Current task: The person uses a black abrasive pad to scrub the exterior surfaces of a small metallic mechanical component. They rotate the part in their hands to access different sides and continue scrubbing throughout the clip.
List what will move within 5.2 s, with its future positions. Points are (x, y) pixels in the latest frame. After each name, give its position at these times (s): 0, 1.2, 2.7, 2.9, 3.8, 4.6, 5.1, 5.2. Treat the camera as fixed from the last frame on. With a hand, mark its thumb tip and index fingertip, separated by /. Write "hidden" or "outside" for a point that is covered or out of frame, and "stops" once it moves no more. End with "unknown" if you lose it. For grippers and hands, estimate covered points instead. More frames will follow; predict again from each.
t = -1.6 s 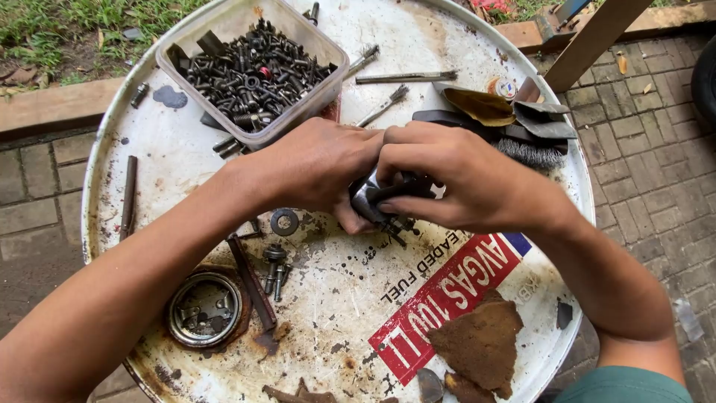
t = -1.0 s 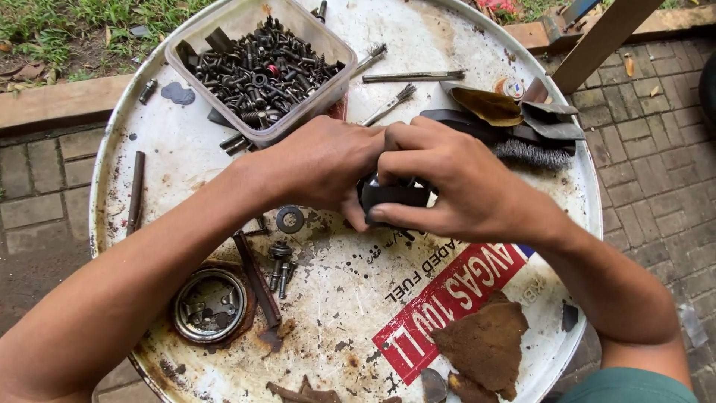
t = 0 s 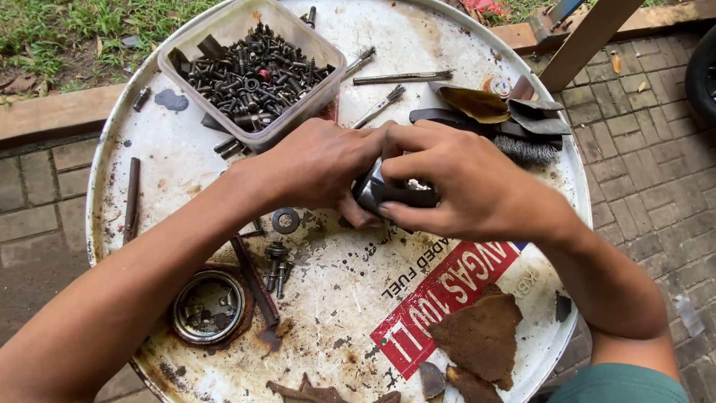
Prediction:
black abrasive pad: (403, 197) (431, 184) (426, 196) (420, 198) (423, 198) (412, 202) stops
left hand: (371, 227)/(395, 145) (380, 230)/(378, 133) (387, 227)/(375, 145) (386, 223)/(374, 151) (386, 229)/(375, 153) (381, 234)/(381, 145) (379, 235)/(385, 137) (381, 234)/(384, 137)
right hand: (381, 210)/(393, 196) (423, 200)/(409, 186) (426, 204)/(421, 191) (417, 207)/(422, 190) (420, 207)/(423, 194) (407, 214)/(417, 200) (404, 212)/(409, 196) (408, 212)/(418, 200)

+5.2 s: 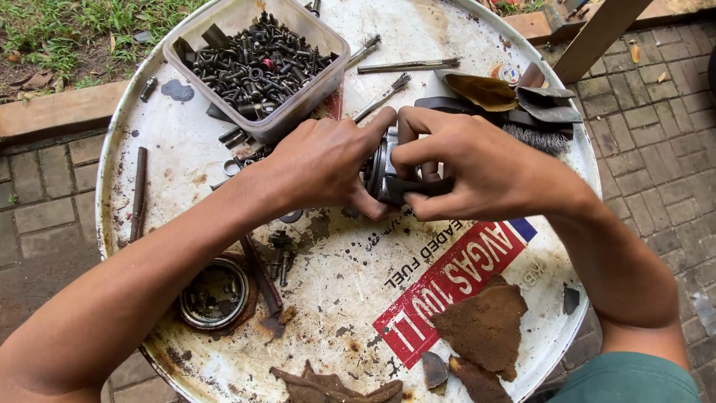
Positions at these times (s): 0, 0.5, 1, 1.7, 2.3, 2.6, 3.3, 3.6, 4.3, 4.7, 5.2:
black abrasive pad: (414, 187) (409, 184) (422, 178) (415, 182) (409, 181) (451, 130) (430, 170) (427, 175) (429, 177) (427, 179) (409, 182)
left hand: (382, 223)/(386, 125) (381, 226)/(389, 122) (383, 222)/(389, 123) (382, 224)/(391, 122) (384, 223)/(388, 126) (385, 222)/(380, 135) (387, 226)/(381, 135) (386, 225)/(379, 138) (380, 225)/(381, 141) (381, 215)/(395, 129) (379, 220)/(397, 123)
right hand: (409, 200)/(419, 188) (401, 199)/(408, 181) (420, 194)/(414, 180) (409, 195)/(415, 180) (411, 197)/(405, 179) (451, 156)/(441, 139) (426, 189)/(412, 176) (412, 191)/(404, 173) (412, 195)/(407, 179) (406, 200)/(413, 177) (392, 208)/(393, 179)

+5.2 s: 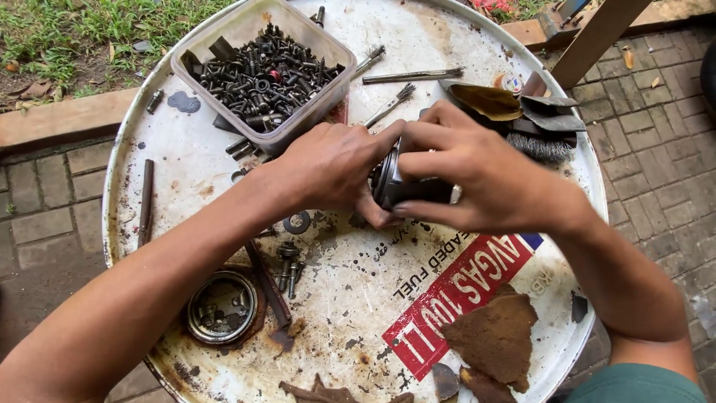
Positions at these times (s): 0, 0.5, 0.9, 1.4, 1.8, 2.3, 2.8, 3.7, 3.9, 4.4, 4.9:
black abrasive pad: (417, 193) (428, 187) (431, 187) (404, 197) (411, 190) (433, 177) (415, 199) (422, 185) (421, 188) (416, 192) (414, 205)
left hand: (386, 230)/(403, 134) (389, 230)/(405, 135) (386, 230)/(402, 137) (386, 225)/(389, 145) (383, 231)/(374, 162) (392, 231)/(373, 160) (386, 233)/(367, 165) (390, 228)/(377, 162) (390, 223)/(380, 155) (387, 230)/(369, 165) (389, 234)/(373, 164)
right hand: (401, 219)/(402, 190) (414, 215)/(411, 200) (411, 213)/(406, 198) (391, 221)/(405, 185) (394, 218)/(411, 186) (423, 202)/(441, 181) (397, 230)/(406, 197) (413, 211)/(408, 196) (408, 214)/(414, 201) (407, 210)/(406, 200) (403, 220)/(391, 202)

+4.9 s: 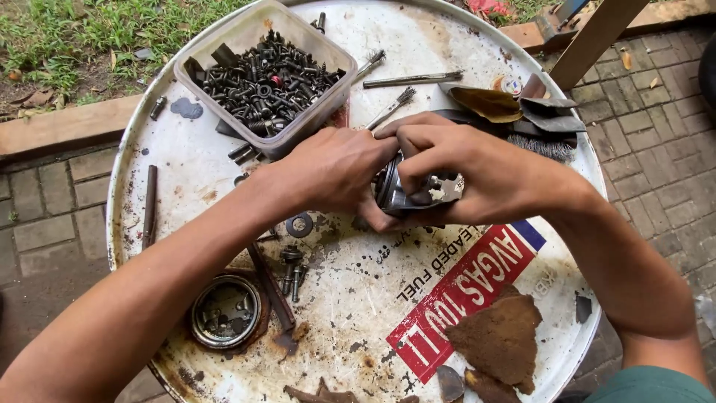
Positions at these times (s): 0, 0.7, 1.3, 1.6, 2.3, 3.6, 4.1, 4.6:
black abrasive pad: (416, 207) (462, 144) (426, 190) (409, 191) (415, 195) (410, 191) (408, 188) (427, 194)
left hand: (391, 237)/(375, 167) (387, 234)/(395, 151) (389, 238)/(393, 154) (386, 233)/(396, 152) (387, 239)/(401, 136) (387, 238)/(397, 148) (388, 234)/(403, 134) (391, 233)/(404, 128)
right hand: (406, 222)/(394, 204) (451, 159)/(441, 155) (418, 217)/(417, 198) (412, 217)/(415, 179) (419, 218)/(428, 184) (409, 214)/(413, 189) (409, 208)/(409, 185) (419, 217)/(411, 194)

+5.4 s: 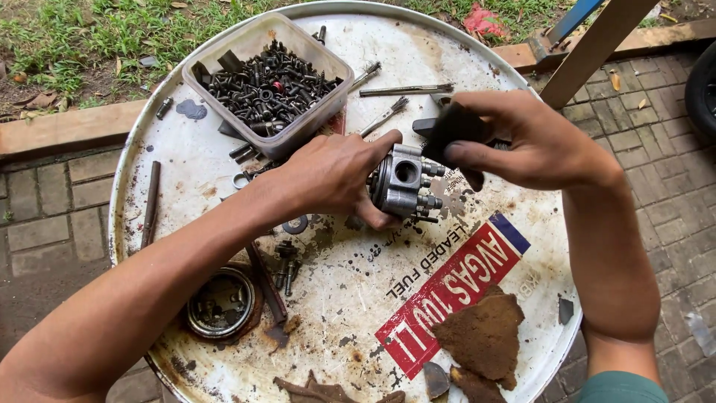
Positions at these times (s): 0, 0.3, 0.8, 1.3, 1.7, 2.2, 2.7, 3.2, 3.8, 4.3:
black abrasive pad: (454, 134) (414, 194) (417, 189) (392, 194) (385, 197) (394, 192) (381, 204) (392, 201) (391, 208) (398, 181)
left hand: (388, 236)/(385, 155) (386, 240)/(381, 159) (382, 234)/(392, 146) (380, 225)/(396, 155) (374, 207)/(389, 155) (380, 230)/(398, 134) (361, 171)/(397, 142) (350, 182)/(394, 148) (362, 204)/(392, 151) (386, 229)/(393, 158)
right hand: (448, 160)/(442, 148) (410, 213)/(411, 198) (415, 213)/(427, 186) (398, 212)/(395, 180) (394, 214)/(418, 184) (413, 207)/(414, 190) (395, 217)/(417, 188) (409, 206)/(416, 187) (404, 212)/(408, 193) (421, 176)/(423, 172)

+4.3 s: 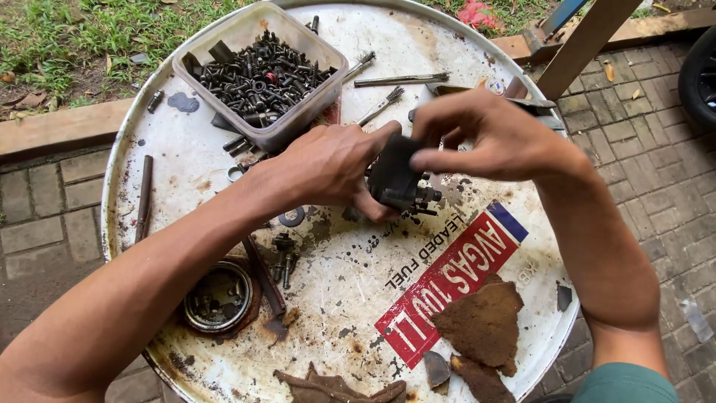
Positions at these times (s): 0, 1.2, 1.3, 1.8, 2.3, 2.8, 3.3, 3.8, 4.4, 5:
black abrasive pad: (396, 170) (420, 186) (408, 195) (405, 213) (399, 219) (412, 211) (406, 208) (401, 208) (407, 203) hidden
left hand: (384, 220)/(390, 149) (391, 232)/(386, 146) (391, 232)/(395, 138) (384, 228)/(404, 143) (395, 230)/(404, 145) (400, 219)/(406, 148) (399, 223)/(401, 149) (397, 213)/(404, 146) (387, 206)/(405, 144) (380, 217)/(405, 147)
right hand: (419, 165)/(420, 160) (421, 204)/(423, 210) (414, 221)/(414, 222) (404, 209)/(406, 213) (401, 218)/(400, 230) (409, 201)/(403, 198) (401, 198)/(402, 199) (401, 200)/(401, 211) (407, 187)/(406, 200) (399, 204)/(400, 215)

